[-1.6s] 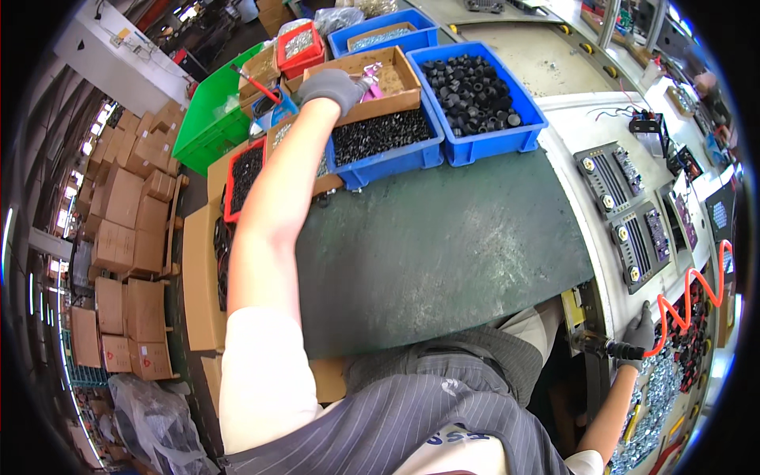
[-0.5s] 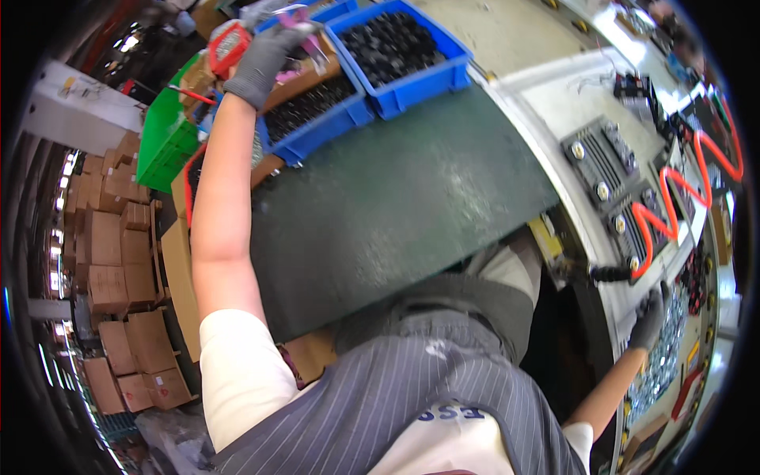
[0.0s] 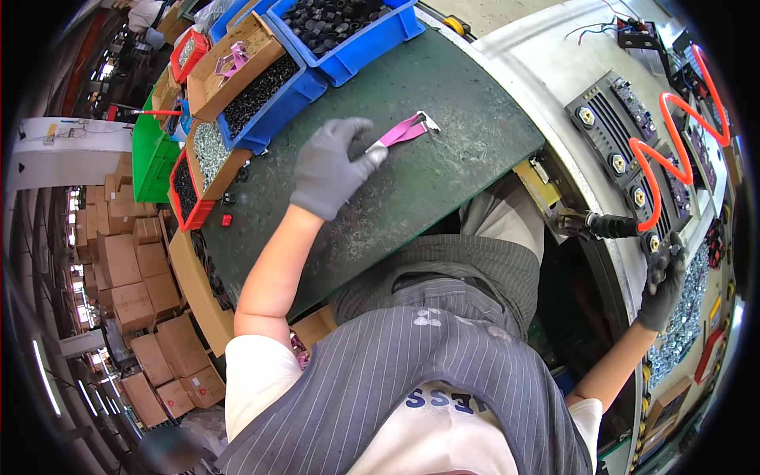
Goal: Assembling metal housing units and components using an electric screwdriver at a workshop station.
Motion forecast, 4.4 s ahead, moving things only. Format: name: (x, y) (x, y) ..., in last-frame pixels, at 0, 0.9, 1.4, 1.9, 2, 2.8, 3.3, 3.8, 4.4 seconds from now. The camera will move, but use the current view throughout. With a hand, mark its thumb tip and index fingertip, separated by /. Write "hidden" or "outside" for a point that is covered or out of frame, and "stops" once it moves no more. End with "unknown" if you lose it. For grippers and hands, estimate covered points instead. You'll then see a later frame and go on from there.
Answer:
pink metal bracket: (404, 128) (365, 78) hidden hidden hidden (625, 167) stops
pink metal bracket: (406, 134) (374, 147) (374, 147) (374, 147) (374, 147) (374, 147) (373, 148) (368, 87) (570, 87)
left hand: (385, 150)/(367, 122) (358, 68)/(355, 60) (647, 160)/(650, 153) (660, 170)/(655, 152) (660, 171)/(655, 154) (596, 149)/(605, 114) (352, 152)/(356, 129) (351, 108)/(353, 101) (554, 68)/(541, 61)
right hand: (682, 251)/(673, 228) (684, 272)/(689, 251) (649, 204)/(649, 181) (633, 189)/(634, 181) (634, 190)/(635, 183) (668, 198)/(670, 200) (678, 274)/(672, 287) (660, 196)/(658, 180) (640, 134)/(637, 114)

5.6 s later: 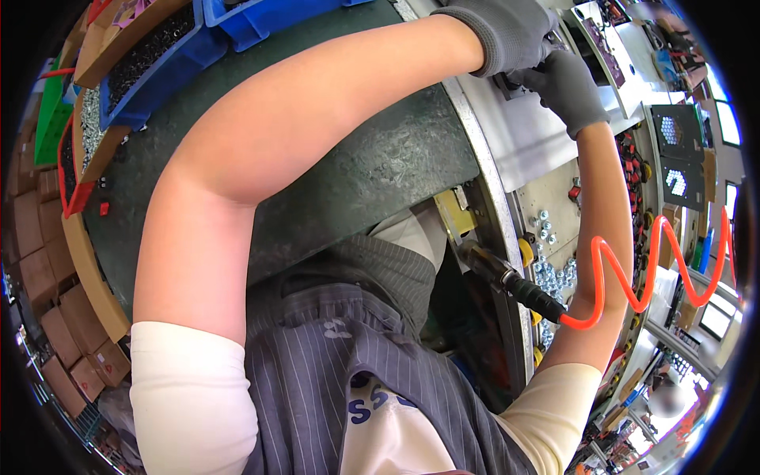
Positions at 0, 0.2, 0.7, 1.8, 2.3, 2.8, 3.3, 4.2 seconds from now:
gray vented metal housing: hidden hidden hidden hidden (489, 468) (495, 463) (530, 447) (217, 248)
gray vented metal housing: hidden hidden hidden hidden hidden (483, 461) (520, 450) (275, 409)
left hand: (548, 38)/(535, 32) (546, 41)/(534, 35) (544, 40)/(532, 36) (460, 169)/(472, 105) (443, 141)/(494, 103) (437, 127)/(488, 92) (435, 137)/(477, 94) unknown
right hand: (523, 71)/(524, 68) (518, 77)/(526, 74) (530, 67)/(544, 76) (584, 317)/(581, 316) (507, 470)/outside outside (521, 469)/(518, 471) (445, 371)/(462, 357)

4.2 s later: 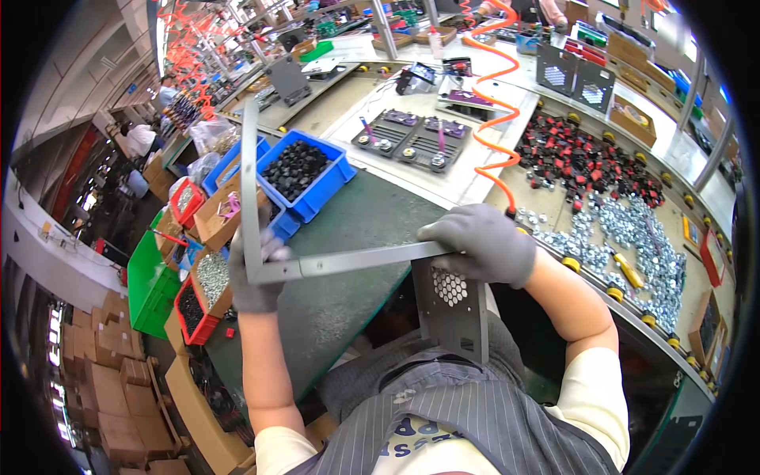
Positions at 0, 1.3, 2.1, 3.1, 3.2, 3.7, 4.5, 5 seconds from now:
gray vented metal housing: (327, 264) (334, 300) (340, 294) stops
gray vented metal housing: (350, 261) (364, 249) (367, 242) stops
handful of black rubber feet: hidden hidden (294, 181) (302, 170) (294, 167) (335, 267) (341, 279) (340, 282)
left hand: (232, 234)/(260, 210) (366, 354)/(335, 321) (373, 345)/(352, 314) (374, 342)/(351, 309) (372, 343)/(350, 309) (348, 314)/(307, 275) (346, 288)/(331, 266) (297, 306)/(287, 291)
right hand: (448, 262)/(434, 236) (399, 243)/(399, 222) (296, 200)/(298, 171) (294, 169)/(291, 163) (286, 167)/(283, 162) (344, 273)/(326, 261) (379, 262)/(375, 247) (365, 223)/(363, 216)

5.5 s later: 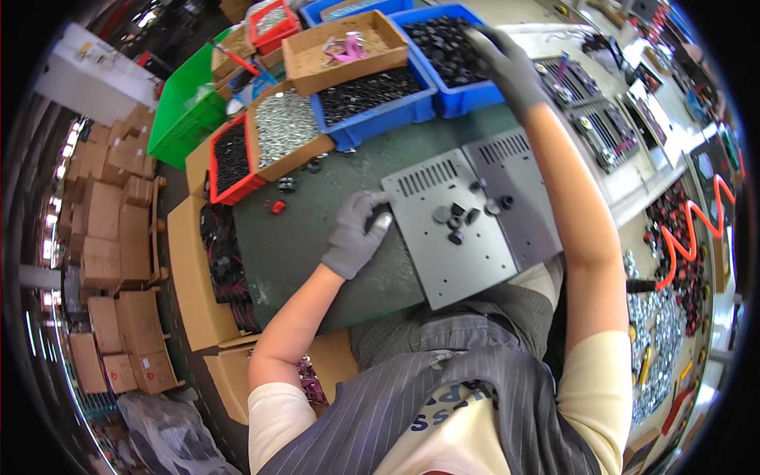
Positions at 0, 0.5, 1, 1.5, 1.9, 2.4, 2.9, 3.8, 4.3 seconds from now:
power screwdriver: (636, 285) (636, 285) (595, 276) (606, 285) (655, 283) (582, 211) (570, 231) (573, 194) (512, 114)
handful of silver screws: hidden (304, 123) (289, 130) (266, 125) (270, 129) (400, 248) (427, 288) hidden hidden
black rubber foot: hidden hidden hidden hidden hidden (438, 216) (438, 216) (435, 196) (390, 235)
left hand: (386, 215)/(385, 197) (318, 130)/(314, 107) (293, 116)/(293, 110) (262, 108)/(268, 108) (260, 114)/(267, 104) (390, 215)/(412, 213) (431, 236)/(430, 282) (439, 194)/(431, 184) (402, 186)/(396, 169)
right hand: (477, 42)/(475, 37) (575, 309)/(571, 307) (596, 292)/(606, 272) (601, 288)/(619, 270) (675, 285)/(672, 215) (571, 235)/(581, 165) (553, 256)/(569, 192) (580, 184)/(580, 138) (479, 112)/(480, 75)

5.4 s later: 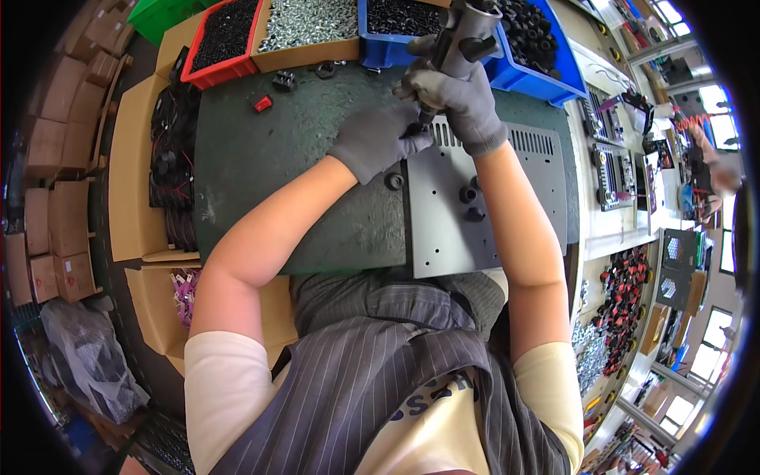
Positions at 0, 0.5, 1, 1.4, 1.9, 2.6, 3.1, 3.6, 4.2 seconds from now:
power screwdriver: (457, 47) (594, 119) (625, 247) (628, 264) (633, 227) (604, 107) (553, 76) (643, 182) (647, 263)
handful of silver screws: hidden (376, 128) (447, 229) (465, 242) hidden hidden (447, 173) (451, 183) (492, 237)
black rubber foot: hidden hidden hidden (493, 186) (483, 182) (484, 137) stops
left hand: (430, 141)/(417, 123) (383, 103)/(399, 102) (463, 193)/(482, 197) (484, 209)/(503, 222) (481, 188)/(477, 172) (486, 142)/(479, 129) (467, 144)/(471, 142) (465, 154)/(480, 155) (509, 204)/(524, 230)
right hand: (427, 75)/(420, 45) (573, 115)/(555, 70) (625, 255)/(627, 181) (625, 278)/(635, 211) (640, 238)/(638, 177) (569, 100)/(572, 75) (519, 83)/(518, 66) (625, 183)/(632, 124) (640, 274)/(661, 216)

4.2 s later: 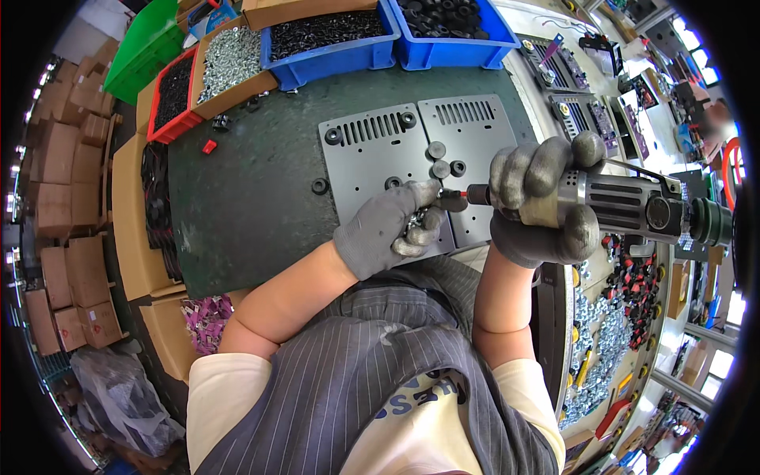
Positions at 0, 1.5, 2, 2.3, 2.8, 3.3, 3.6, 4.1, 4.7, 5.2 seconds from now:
power screwdriver: (594, 202) (478, 35) (540, 49) (593, 170) (620, 223) (627, 175) (623, 133) (568, 59) (582, 65) (541, 50)
handful of silver screws: (416, 220) hidden (359, 170) (401, 203) (431, 225) hidden hidden hidden hidden hidden
black rubber foot: (441, 169) (441, 169) (441, 169) (441, 169) (441, 169) (452, 133) (452, 125) (497, 107) (497, 107) (505, 96)
left hand: (427, 181)/(455, 205) (418, 113)/(416, 97) (364, 135)/(384, 133) (416, 163)/(446, 184) (457, 185)/(476, 214) (451, 144)/(451, 130) (450, 134)/(448, 120) (497, 118)/(493, 106) (499, 119)/(493, 107) (492, 97)/(486, 88)
right hand: (587, 221)/(596, 131) (443, 48)/(446, 37) (500, 57)/(494, 15) (583, 188)/(590, 90) (614, 238)/(632, 166) (631, 181)/(622, 127) (611, 128)/(604, 94) (536, 57)/(544, 45) (551, 56)/(555, 42) (513, 55)/(513, 45)

